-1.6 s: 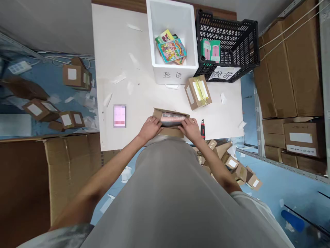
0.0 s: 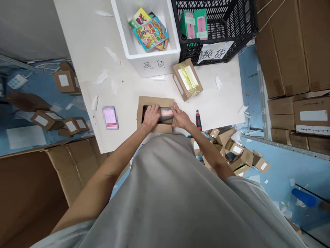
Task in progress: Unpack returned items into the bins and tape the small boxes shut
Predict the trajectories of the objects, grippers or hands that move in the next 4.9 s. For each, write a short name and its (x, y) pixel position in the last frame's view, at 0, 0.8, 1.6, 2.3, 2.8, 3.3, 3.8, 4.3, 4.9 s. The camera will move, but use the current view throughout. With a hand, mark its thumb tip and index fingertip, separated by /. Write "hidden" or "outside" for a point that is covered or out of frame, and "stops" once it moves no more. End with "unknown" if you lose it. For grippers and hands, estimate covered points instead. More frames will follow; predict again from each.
open brown cardboard box: (157, 115) (157, 115) (147, 134) (114, 140) stops
orange and black book: (161, 113) (161, 117) (139, 120) (134, 125) (147, 123) (134, 118) (131, 120) (122, 121) (91, 121)
white translucent wrapping sheet: (163, 112) (164, 115) (142, 120) (139, 121) (143, 119) (160, 118) (159, 117) (163, 112) (159, 104)
left hand: (159, 114)/(161, 110) (156, 120)/(158, 116) (148, 123)/(144, 115) (140, 124)/(149, 117) (136, 117)/(138, 114) (160, 127)/(166, 129) (161, 121)/(156, 115) (125, 115)/(127, 108) (101, 117)/(97, 117)
right hand: (171, 126)/(169, 105) (171, 126)/(170, 106) (160, 120)/(165, 103) (156, 116)/(161, 108) (169, 119)/(176, 113) (164, 119)/(172, 113) (157, 120)/(161, 117) (164, 115)/(166, 109) (168, 105)/(165, 102)

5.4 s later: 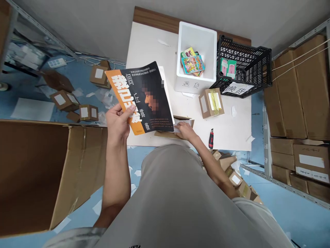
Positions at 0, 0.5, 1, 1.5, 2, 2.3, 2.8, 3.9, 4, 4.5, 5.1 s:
orange and black book: (143, 99) (174, 106) (177, 101) (187, 100) (196, 104) (189, 112) (185, 109) (186, 107) (184, 115) (185, 109) (189, 107)
left hand: (137, 106)/(133, 103) (167, 104)/(163, 101) (176, 102)/(171, 99) (187, 103)/(183, 100) (201, 125)/(199, 110) (183, 114)/(181, 111) (189, 114)/(185, 113) (181, 113)/(174, 110) (179, 111)/(174, 112) (178, 113)/(169, 105) (189, 104)/(175, 109)
right hand: (176, 130)/(174, 128) (190, 107)/(187, 99) (199, 101)/(199, 98) (191, 105)/(190, 109) (203, 103)/(200, 104) (205, 112)/(200, 108) (201, 108)/(202, 102) (206, 114)/(201, 111) (207, 117)/(203, 116) (207, 115)/(205, 106) (212, 107)/(210, 116)

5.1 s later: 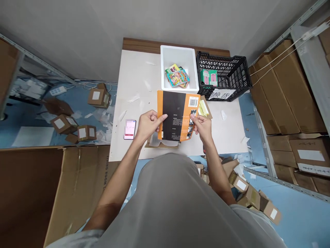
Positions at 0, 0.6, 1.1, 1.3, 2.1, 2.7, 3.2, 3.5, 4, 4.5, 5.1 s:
open brown cardboard box: (162, 143) (162, 143) (162, 143) (162, 143) (168, 142) outside hidden hidden hidden hidden hidden
orange and black book: (178, 116) (177, 123) (182, 83) stops
white translucent wrapping sheet: (166, 143) (166, 143) (166, 143) (166, 143) (169, 142) outside hidden hidden hidden hidden hidden
small box with yellow tape and white labels: (204, 109) (204, 109) (204, 109) (204, 109) (204, 109) (204, 109) (204, 109) (204, 109) (198, 109) (169, 141) (169, 137)
left hand: (167, 114)/(156, 120) (170, 109)/(171, 113) (146, 69)/(129, 57) (144, 106)/(135, 102) (156, 143)/(153, 137) (222, 223)/(230, 212) (223, 177)/(230, 175) (200, 132)/(202, 128) (166, 130)/(164, 128) unknown
right hand: (189, 114)/(191, 122) (202, 114)/(195, 116) (196, 90)/(197, 85) (188, 117)/(189, 114) (178, 152)/(183, 144) outside (234, 199)/(242, 200) (216, 132)/(225, 129) (195, 121)/(204, 111) (180, 147)/(182, 131) (181, 142)/(182, 138)

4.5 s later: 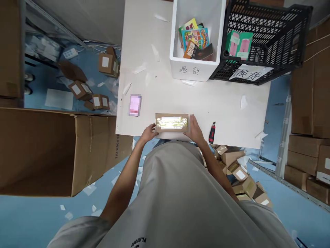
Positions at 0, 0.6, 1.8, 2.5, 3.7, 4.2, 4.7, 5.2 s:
small box with yellow tape and white labels: (172, 125) (173, 120) (169, 119) (168, 119) (170, 122) (171, 125) (183, 125) (171, 125)
right hand: (183, 132)/(188, 115) (185, 128)/(187, 123) (183, 122)/(185, 121) (181, 130)/(182, 123) (185, 123)/(186, 120) (187, 126)/(189, 124) (199, 128)/(200, 127) (181, 129)/(183, 126)

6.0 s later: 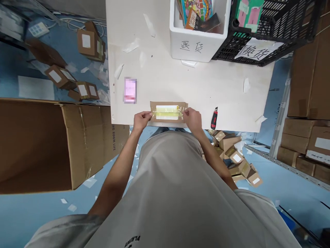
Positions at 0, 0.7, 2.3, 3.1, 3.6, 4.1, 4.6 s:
small box with yellow tape and white labels: (169, 112) (174, 113) (177, 107) (176, 106) (178, 105) stops
red and black utility knife: (214, 118) (214, 118) (198, 102) (175, 106) (167, 105) (197, 106) (202, 107)
left hand: (154, 113)/(152, 114) (158, 115)/(158, 115) (164, 111)/(165, 103) (165, 111)/(167, 103) (164, 110)/(165, 102) stops
right hand: (182, 112)/(182, 113) (191, 114)/(190, 116) (196, 107)/(195, 100) (177, 109)/(170, 105) (173, 106)/(168, 104) (204, 110)/(198, 106) (208, 109)/(201, 107)

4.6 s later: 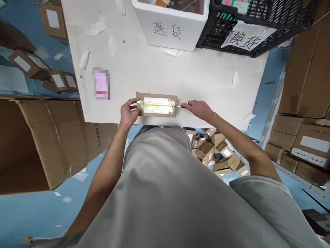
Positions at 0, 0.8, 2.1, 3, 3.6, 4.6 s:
small box with yellow tape and white labels: (157, 105) (145, 106) (132, 106) (137, 105) (132, 105) (136, 105)
red and black utility knife: (183, 106) (170, 110) (103, 115) (105, 124) (147, 113) (151, 117)
left hand: (141, 107)/(139, 99) (124, 106)/(122, 98) (122, 100)/(122, 97) (120, 97)/(122, 95) (146, 107)/(149, 98) (149, 106)/(154, 97)
right hand: (189, 108)/(182, 105) (172, 110)/(172, 106) (119, 117)/(127, 110) (123, 132)/(126, 129) (154, 115)/(157, 110) (160, 122)/(162, 119)

